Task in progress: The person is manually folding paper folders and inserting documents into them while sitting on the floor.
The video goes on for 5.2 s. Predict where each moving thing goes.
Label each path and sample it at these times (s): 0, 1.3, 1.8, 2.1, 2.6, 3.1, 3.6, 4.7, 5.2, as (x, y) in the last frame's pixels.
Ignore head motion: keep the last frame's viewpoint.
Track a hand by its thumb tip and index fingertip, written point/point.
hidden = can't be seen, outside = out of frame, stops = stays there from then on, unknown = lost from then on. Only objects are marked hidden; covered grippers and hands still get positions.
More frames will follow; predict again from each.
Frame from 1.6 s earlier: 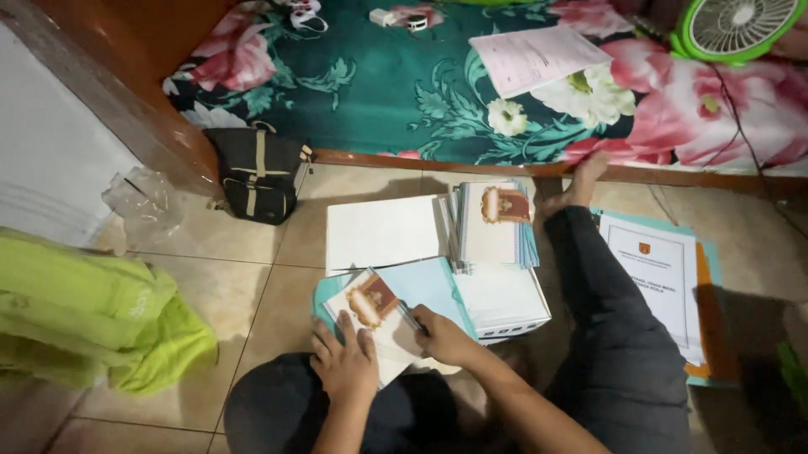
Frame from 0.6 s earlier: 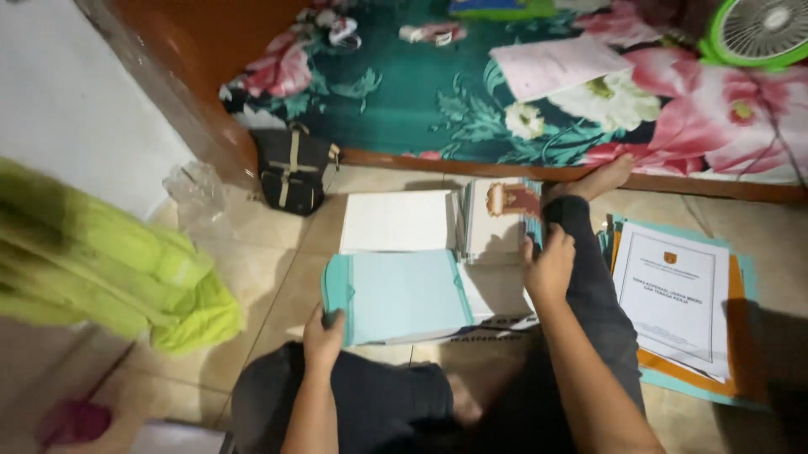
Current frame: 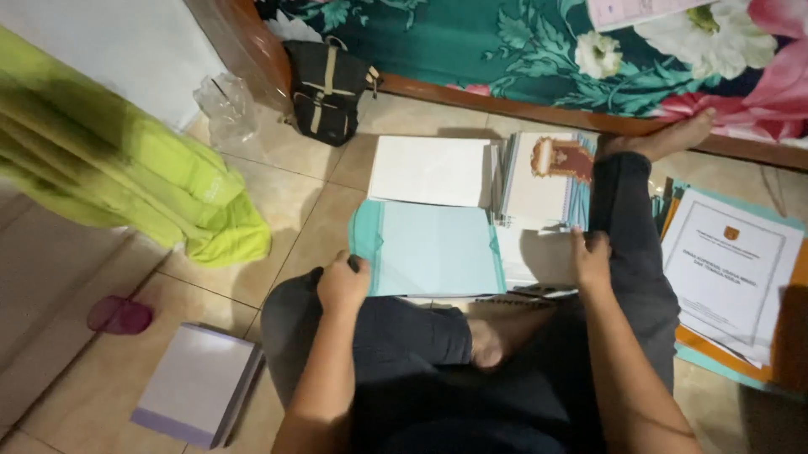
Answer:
cream and teal card with brown ornament: (427, 248) (408, 251) (410, 255) (413, 256) (407, 258) (405, 258) (411, 257) (393, 257) (393, 257)
left hand: (359, 263)/(355, 265) (454, 294)/(432, 254) (439, 270)/(432, 263) (447, 292)/(434, 268) (437, 282)/(436, 274) (435, 282)/(437, 275) (436, 281)/(436, 275) (407, 256)/(395, 232) (409, 260)/(394, 225)
right hand: (573, 232)/(596, 235) (474, 259)/(488, 231) (496, 238)/(502, 233) (481, 264)/(499, 253) (483, 265)/(479, 245) (492, 264)/(487, 246) (481, 272)/(483, 246) (409, 228)/(416, 201) (438, 267)/(450, 249)

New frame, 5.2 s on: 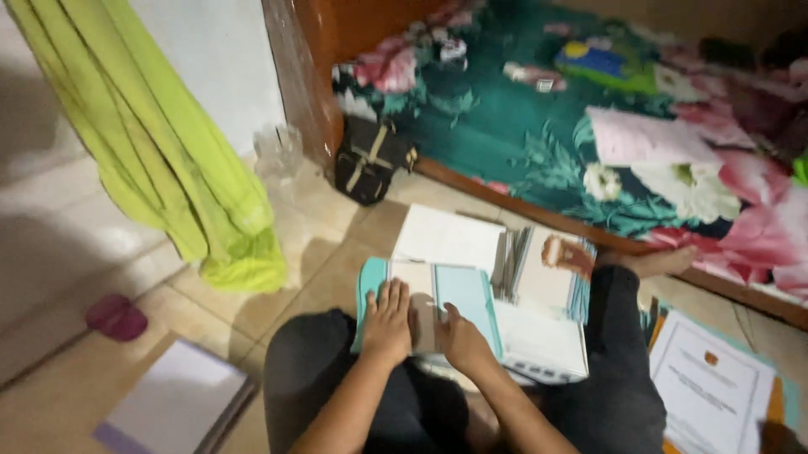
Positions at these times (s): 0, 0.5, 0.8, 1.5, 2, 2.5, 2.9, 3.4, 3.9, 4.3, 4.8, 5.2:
cream and teal card with brown ornament: (404, 306) (439, 308) (406, 306) (402, 311) (401, 315) (491, 265) (552, 263) (550, 270) stops
cream and teal card with brown ornament: (465, 306) (465, 306) (465, 306) (465, 306) (465, 306) (465, 306) (465, 306) (431, 285) (419, 283) (418, 283) (406, 284) (389, 291)
left hand: (409, 318)/(401, 284) (418, 328)/(415, 307) (415, 333)/(412, 303) (409, 313)/(410, 292) (407, 312)/(400, 289) (432, 320)/(425, 291) (454, 356)/(446, 317) (448, 350)/(446, 320) (438, 304)/(428, 297) (428, 286)/(402, 298) (411, 308)/(407, 286) (417, 317)/(416, 295)
right hand: (437, 328)/(448, 314) (483, 316)/(481, 312) (440, 318)/(416, 306) (410, 299)/(413, 272) (433, 341)/(441, 323) (512, 295)/(514, 290) (534, 301)/(546, 293) (467, 335)/(485, 310) (451, 348)/(445, 311) (445, 350)/(439, 320) (446, 327)/(447, 303) (417, 337)/(421, 315)

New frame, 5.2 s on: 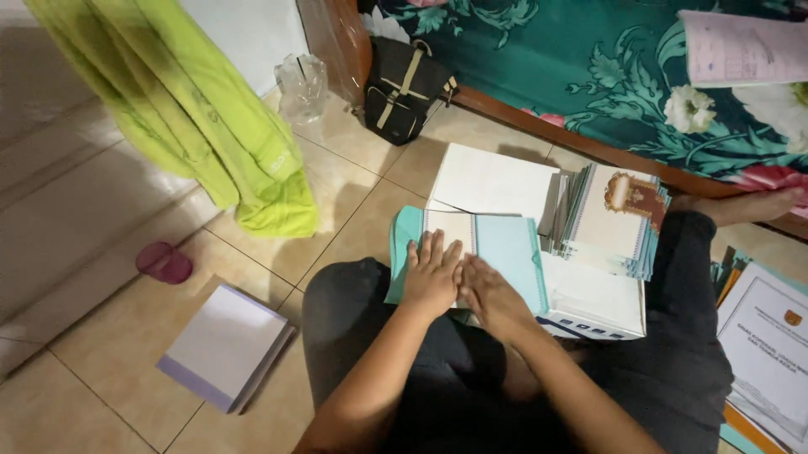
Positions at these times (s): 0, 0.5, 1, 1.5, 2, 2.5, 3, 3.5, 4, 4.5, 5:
cream and teal card with brown ornament: (436, 256) (436, 259) (450, 265) (448, 256) (438, 262) (437, 260) (440, 257) (451, 254) (634, 212) stops
cream and teal card with brown ornament: (505, 257) (505, 257) (505, 257) (505, 257) (505, 257) (505, 257) (505, 257) (505, 257) (505, 257) (474, 258) (471, 257)
left hand: (459, 266)/(458, 242) (457, 265)/(455, 241) (452, 266)/(450, 238) (467, 279)/(461, 257) (449, 271)/(450, 244) (451, 273)/(447, 243) (445, 276)/(438, 242) (450, 259)/(424, 228) (530, 417)/(526, 413) (489, 278)/(484, 262) (480, 282)/(482, 272)
right hand: (459, 288)/(464, 264) (469, 302)/(478, 272) (481, 277)/(488, 268) (491, 257)/(474, 263) (461, 282)/(457, 260) (468, 304)/(468, 268) (462, 278)/(466, 274) (467, 276)/(474, 268) (649, 229)/(673, 221) (529, 295)/(548, 284) (507, 288)/(521, 255)

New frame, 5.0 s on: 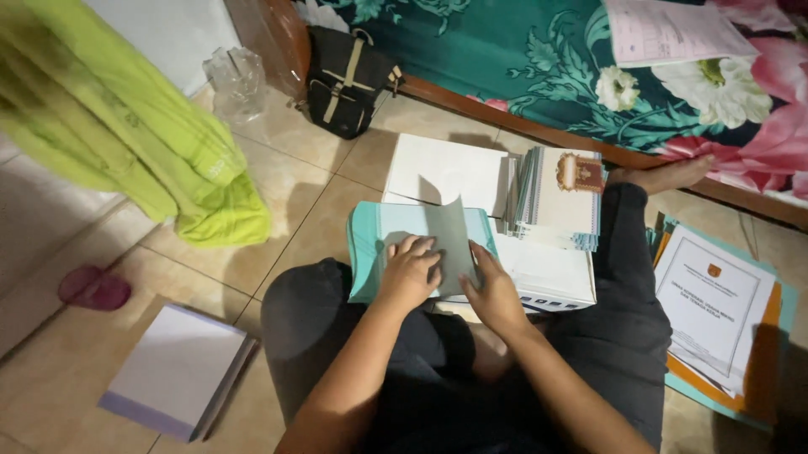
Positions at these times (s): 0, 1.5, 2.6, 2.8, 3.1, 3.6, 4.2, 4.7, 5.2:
cream and teal card with brown ornament: (423, 251) (400, 251) (407, 245) (410, 247) (408, 245) (408, 246) (565, 160) (564, 193) (564, 193)
cream and teal card with brown ornament: hidden (461, 240) (461, 240) (461, 240) (461, 240) (461, 240) (461, 240) (448, 250) (422, 256)
left hand: (438, 272)/(439, 262) (415, 255)/(412, 216) (409, 249)/(416, 235) (399, 271)/(417, 249) (418, 268)/(416, 245) (411, 275)/(410, 239) (452, 282)/(447, 249) (463, 302)/(441, 252) (463, 283)/(443, 255)
right hand: (464, 277)/(475, 242) (425, 252)/(448, 233) (434, 281)/(435, 260) (430, 253)/(432, 230) (423, 262)/(430, 231) (421, 264)/(451, 240) (582, 193)/(583, 190) (490, 264)/(505, 258) (494, 263)/(495, 240)

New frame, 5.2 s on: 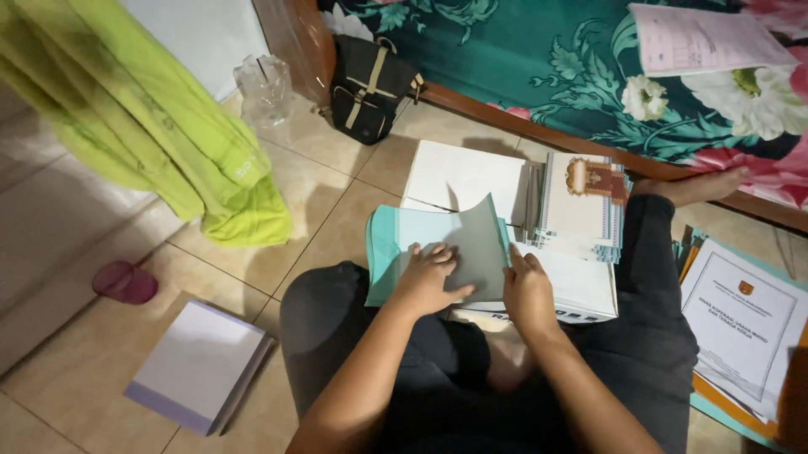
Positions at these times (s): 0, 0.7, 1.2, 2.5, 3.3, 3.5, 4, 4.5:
cream and teal card with brown ornament: (439, 253) (431, 255) (433, 260) (410, 258) (452, 250) (427, 252) (395, 261) (405, 261)
left hand: (477, 288)/(458, 259) (476, 277)/(458, 258) (472, 273)/(458, 258) (428, 252)/(425, 230) (443, 278)/(440, 255) (439, 278)/(434, 254) (411, 251)/(411, 237) (416, 260)/(413, 236)
right hand: (509, 269)/(510, 246) (516, 272)/(512, 250) (514, 271)/(510, 256) (442, 310)/(454, 275) (495, 253)/(500, 247) (463, 238)/(450, 246) (423, 288)/(426, 262) (417, 252)/(421, 223)

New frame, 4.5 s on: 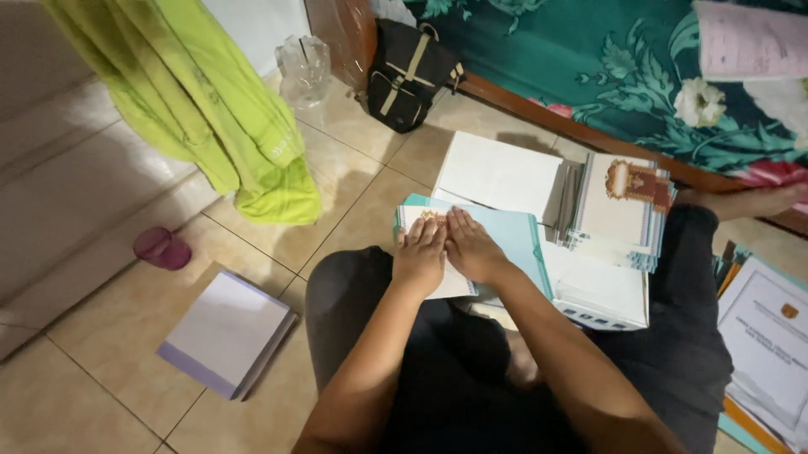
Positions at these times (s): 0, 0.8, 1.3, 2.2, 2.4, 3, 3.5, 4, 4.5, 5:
cream and teal card with brown ornament: (436, 251) (458, 251) (622, 207) stops
cream and teal card with brown ornament: (508, 246) (508, 246) (508, 246) (464, 240) (453, 241) (443, 241) (441, 245) (490, 239) (459, 225) (446, 240)
left hand: (444, 252)/(442, 228) (461, 288)/(466, 291) (495, 278)/(494, 250) (460, 256)/(466, 237) (454, 231)/(437, 200) (462, 258)/(461, 234) (466, 258)/(461, 230) (482, 270)/(475, 244) (462, 252)/(464, 242) (460, 252)/(458, 228)
right hand: (446, 245)/(451, 216) (500, 260)/(483, 267) (638, 233)/(656, 221) (494, 278)/(487, 250) (480, 292)/(474, 276) (467, 242)/(473, 220) (480, 261)/(498, 242) (542, 256)/(546, 243) (480, 261)/(474, 247) (459, 267)/(462, 243)

